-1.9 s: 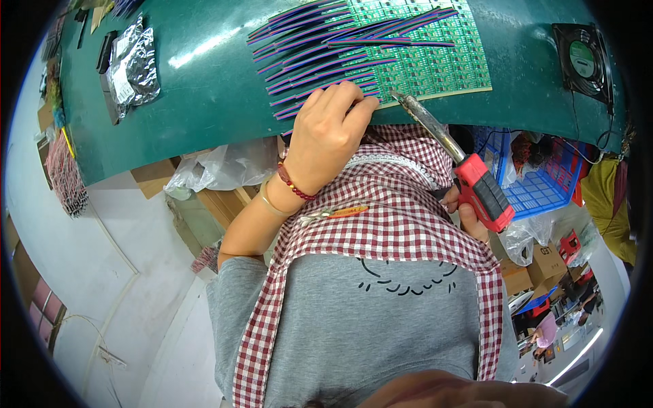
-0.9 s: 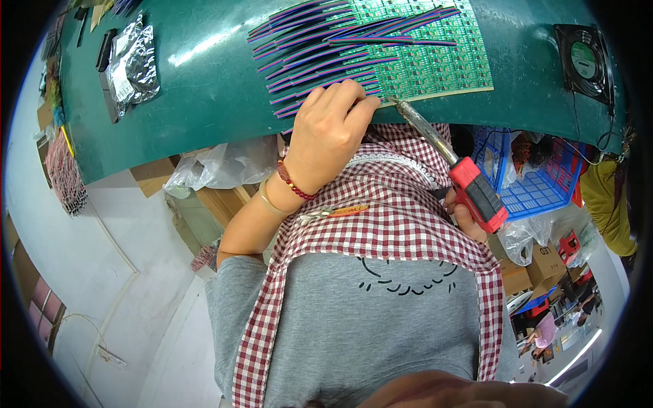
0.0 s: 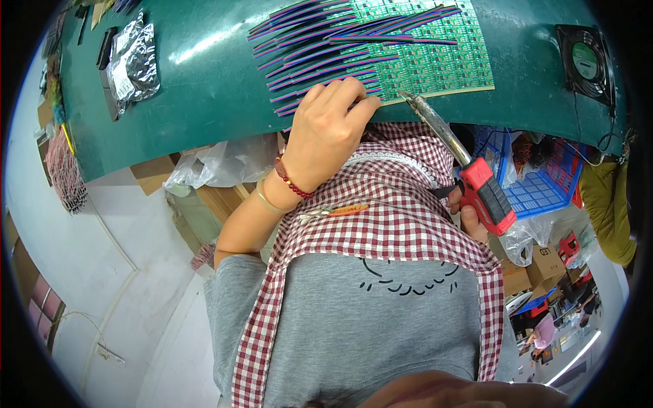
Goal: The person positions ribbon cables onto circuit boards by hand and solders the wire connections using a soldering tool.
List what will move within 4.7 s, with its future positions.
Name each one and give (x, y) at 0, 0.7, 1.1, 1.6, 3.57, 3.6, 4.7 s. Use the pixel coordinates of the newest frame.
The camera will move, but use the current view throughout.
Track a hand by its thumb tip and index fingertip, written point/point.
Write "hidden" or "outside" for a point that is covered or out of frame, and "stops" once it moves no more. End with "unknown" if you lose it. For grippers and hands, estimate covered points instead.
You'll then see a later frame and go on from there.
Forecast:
red soldering gun: (482, 187) (536, 151) (555, 141) (553, 109) (497, 124) (501, 123) (497, 126)
multicolored ribbon cable: (289, 129) (325, 150) stops
multicolored ribbon cable: hidden hidden (393, 37) (381, 43) (357, 31) (357, 31) hidden
left hand: (366, 109)/(373, 103) (382, 42)/(379, 31) (377, 30)/(371, 28) (375, 43)/(371, 33) unknown
right hand: (452, 206)/(451, 198) (527, 179)/(508, 136) (547, 168)/(526, 123) (552, 130)/(522, 99) (477, 157)/(469, 141) (479, 158)/(471, 140) (476, 155)/(467, 153)

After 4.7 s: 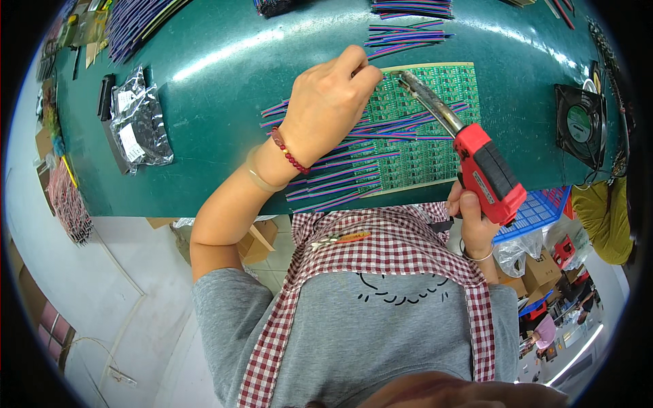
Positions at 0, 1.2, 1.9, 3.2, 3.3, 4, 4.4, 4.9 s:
red soldering gun: (480, 161) (476, 160) (475, 156) (486, 160) (489, 160) (512, 162) (517, 161) (505, 164)
multicolored ribbon cable: hidden hidden hidden (357, 68) (357, 68) (330, 78) stops
multicolored ribbon cable: hidden hidden hidden hidden hidden (407, 104) (402, 105) (396, 97)
right hand: (461, 188)/(453, 185) (455, 191)/(453, 181) (451, 188)/(450, 185) (465, 193)/(466, 159) (466, 192)/(468, 158) (492, 190)/(489, 155) (499, 190)/(493, 155) (491, 195)/(483, 162)

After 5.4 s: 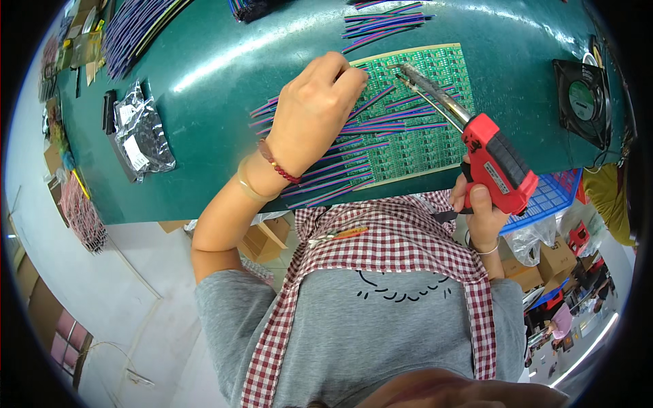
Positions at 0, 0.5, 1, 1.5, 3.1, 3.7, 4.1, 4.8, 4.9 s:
red soldering gun: (490, 153) (476, 153) (472, 157) (475, 158) (474, 163) (507, 162) (508, 164) (474, 165) (473, 164)
multicolored ribbon cable: (361, 70) (361, 73) (362, 74) (361, 73) hidden hidden (312, 90) hidden hidden
multicolored ribbon cable: (371, 102) (371, 102) (371, 102) (371, 102) (371, 102) (371, 102) (366, 91) (362, 81) (361, 81)
right hand: (478, 188)/(468, 151) (460, 187)/(455, 156) (456, 188)/(450, 188) (457, 192)/(453, 174) (454, 194)/(451, 187) (483, 195)/(480, 157) (485, 196)/(482, 158) (453, 199)/(453, 166) (452, 197)/(451, 168)

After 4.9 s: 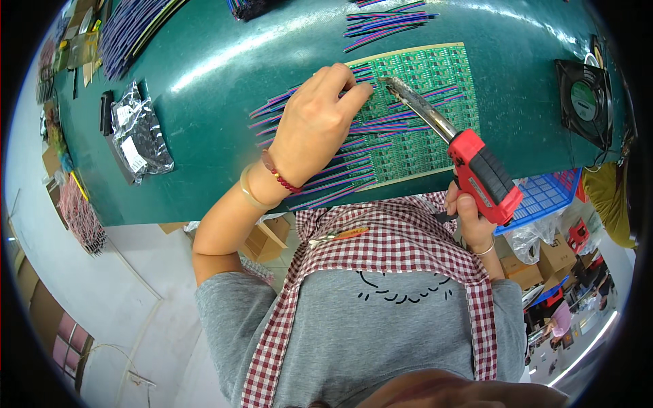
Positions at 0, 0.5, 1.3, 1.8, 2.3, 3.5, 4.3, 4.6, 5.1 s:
red soldering gun: (475, 165) (483, 169) (475, 167) (473, 167) (475, 170) (477, 165) (489, 163) (496, 162) (505, 164)
multicolored ribbon cable: (362, 81) (363, 81) (360, 80) (359, 78) (360, 79) (360, 78) (360, 75) (361, 73) (316, 88)
left hand: (352, 97)/(365, 90) (353, 97)/(364, 88) (355, 93)/(363, 89) (354, 91)/(362, 87) (355, 93)/(363, 88) (355, 93)/(363, 88) (354, 91)/(362, 86) (352, 92)/(361, 88) (381, 129)/(379, 122)
right hand: (455, 198)/(453, 168) (458, 203)/(457, 169) (452, 199)/(453, 177) (452, 199)/(452, 179) (451, 202)/(452, 180) (457, 198)/(457, 166) (466, 196)/(464, 161) (476, 194)/(470, 158) (486, 194)/(481, 155)

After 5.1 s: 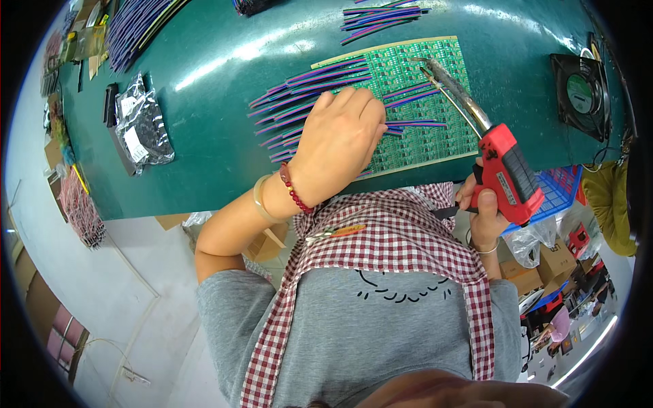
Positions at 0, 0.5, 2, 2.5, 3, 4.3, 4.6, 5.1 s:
red soldering gun: (503, 163) (546, 163) (469, 162) (468, 165) (474, 166) (470, 169) (471, 172) (483, 171)
multicolored ribbon cable: (400, 93) (426, 80) (346, 90) stops
left hand: (380, 128)/(378, 121) (412, 86)/(408, 78) (348, 96)/(364, 84) stops
right hand: (484, 193)/(479, 155) (524, 181)/(516, 146) (447, 193)/(441, 177) (443, 195)/(447, 166) (449, 199)/(453, 165) (449, 198)/(444, 180) (449, 200)/(449, 174) (456, 199)/(456, 172)

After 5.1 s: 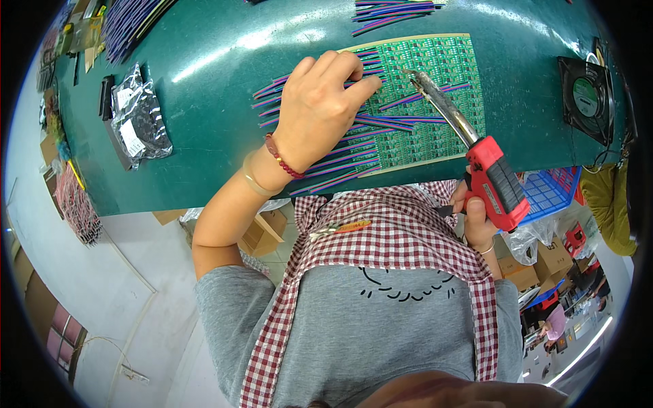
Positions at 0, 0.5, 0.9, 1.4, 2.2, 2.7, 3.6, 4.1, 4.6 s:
red soldering gun: (491, 172) (517, 166) (556, 176) (521, 172) (476, 171) (482, 177) stops
multicolored ribbon cable: (353, 84) (317, 90) (317, 90) hidden hidden hidden hidden hidden hidden
multicolored ribbon cable: (416, 97) (416, 97) (441, 89) (403, 79) (379, 82) stops
left hand: (358, 90)/(373, 83) (395, 112)/(399, 99) (431, 95)/(425, 83) (381, 85)/(381, 80) (368, 98)/(374, 92) stops
right hand: (464, 200)/(463, 172) (494, 190)/(492, 153) (537, 189)/(532, 155) (503, 196)/(495, 159) (455, 201)/(451, 181) (455, 202)/(453, 184) (452, 204)/(450, 188) (451, 205)/(448, 193) (455, 208)/(457, 178)

